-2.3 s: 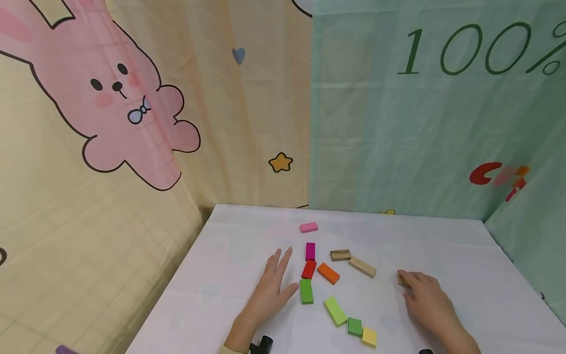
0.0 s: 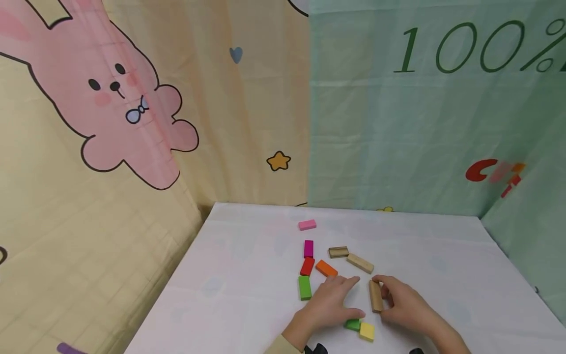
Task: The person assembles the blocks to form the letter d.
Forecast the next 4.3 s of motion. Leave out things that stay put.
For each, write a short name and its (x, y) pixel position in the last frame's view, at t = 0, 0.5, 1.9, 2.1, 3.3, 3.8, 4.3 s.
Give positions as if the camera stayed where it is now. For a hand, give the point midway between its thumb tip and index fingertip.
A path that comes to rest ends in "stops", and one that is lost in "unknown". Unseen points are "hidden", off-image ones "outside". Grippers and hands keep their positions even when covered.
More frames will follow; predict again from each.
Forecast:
left hand: (362, 298) (366, 301) (365, 299) (365, 300) (357, 260) stops
right hand: (377, 301) (365, 302) stops

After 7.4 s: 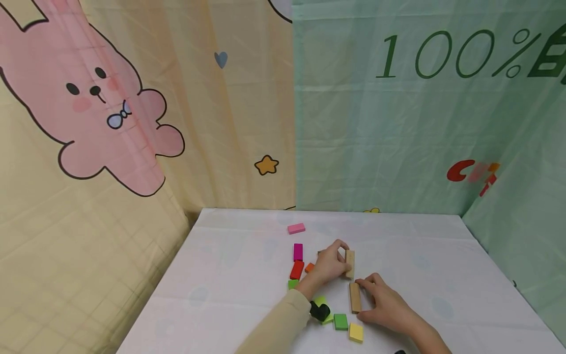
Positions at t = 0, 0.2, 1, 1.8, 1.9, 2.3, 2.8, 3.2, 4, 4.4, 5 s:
left hand: (349, 260) (349, 263) (348, 271) (350, 272) (350, 271) (349, 273) (349, 272) (347, 260) (326, 246) (328, 251) (329, 256)

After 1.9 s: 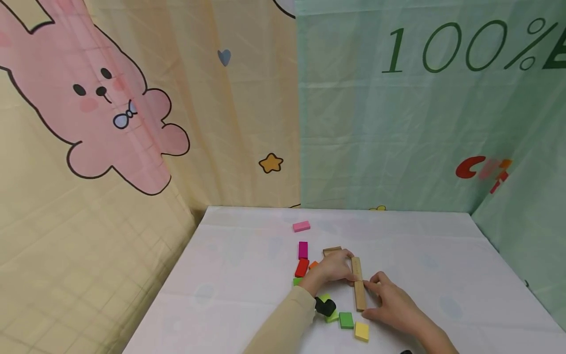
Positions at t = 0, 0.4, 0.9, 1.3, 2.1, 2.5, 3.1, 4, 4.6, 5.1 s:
left hand: (355, 270) (355, 271) (354, 271) (352, 259) (331, 245) (333, 249) (334, 254) (334, 256) (334, 256) (339, 254)

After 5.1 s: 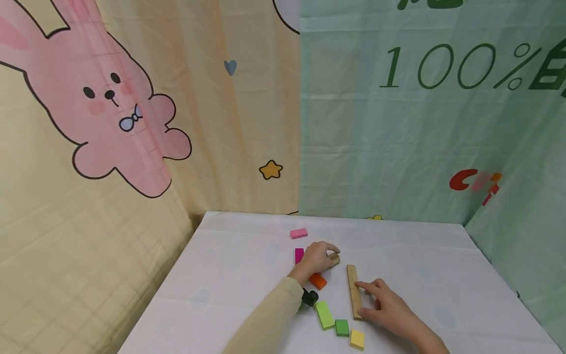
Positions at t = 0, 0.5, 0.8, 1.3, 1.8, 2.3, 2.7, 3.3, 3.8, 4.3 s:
short brown wooden block: (333, 260) (336, 257) (336, 254) (339, 253) (344, 253) (349, 255) stops
left hand: (336, 260) (336, 254) (337, 251) (340, 252) (345, 251) (350, 254) (351, 259) stops

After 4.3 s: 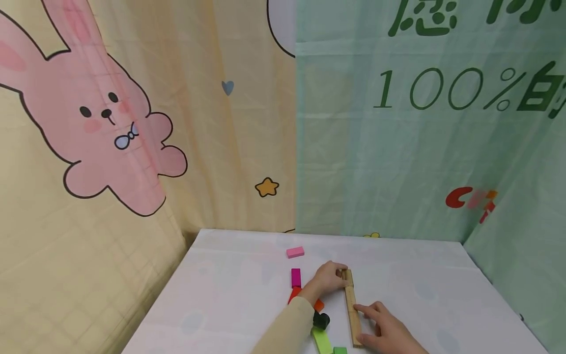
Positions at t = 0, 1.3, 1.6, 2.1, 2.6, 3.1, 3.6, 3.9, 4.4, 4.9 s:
left hand: (348, 278) (344, 270) (338, 260) (315, 250) (293, 245) (288, 246) (290, 248) (292, 251) stops

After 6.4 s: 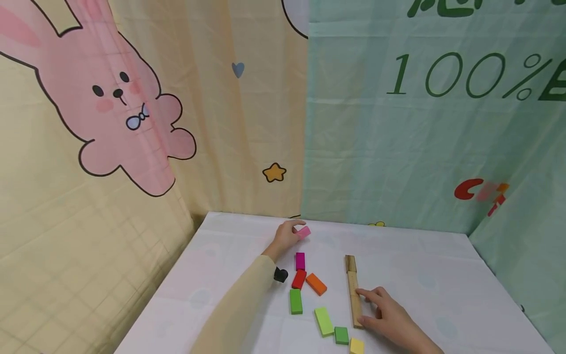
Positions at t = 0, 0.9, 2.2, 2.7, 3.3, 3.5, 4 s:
light pink block: (303, 233) (308, 237) (325, 242) (334, 243) (340, 242) (342, 243) (346, 244)
left hand: (301, 231) (308, 236) (325, 241) (333, 243) (340, 242) (341, 242) (345, 245)

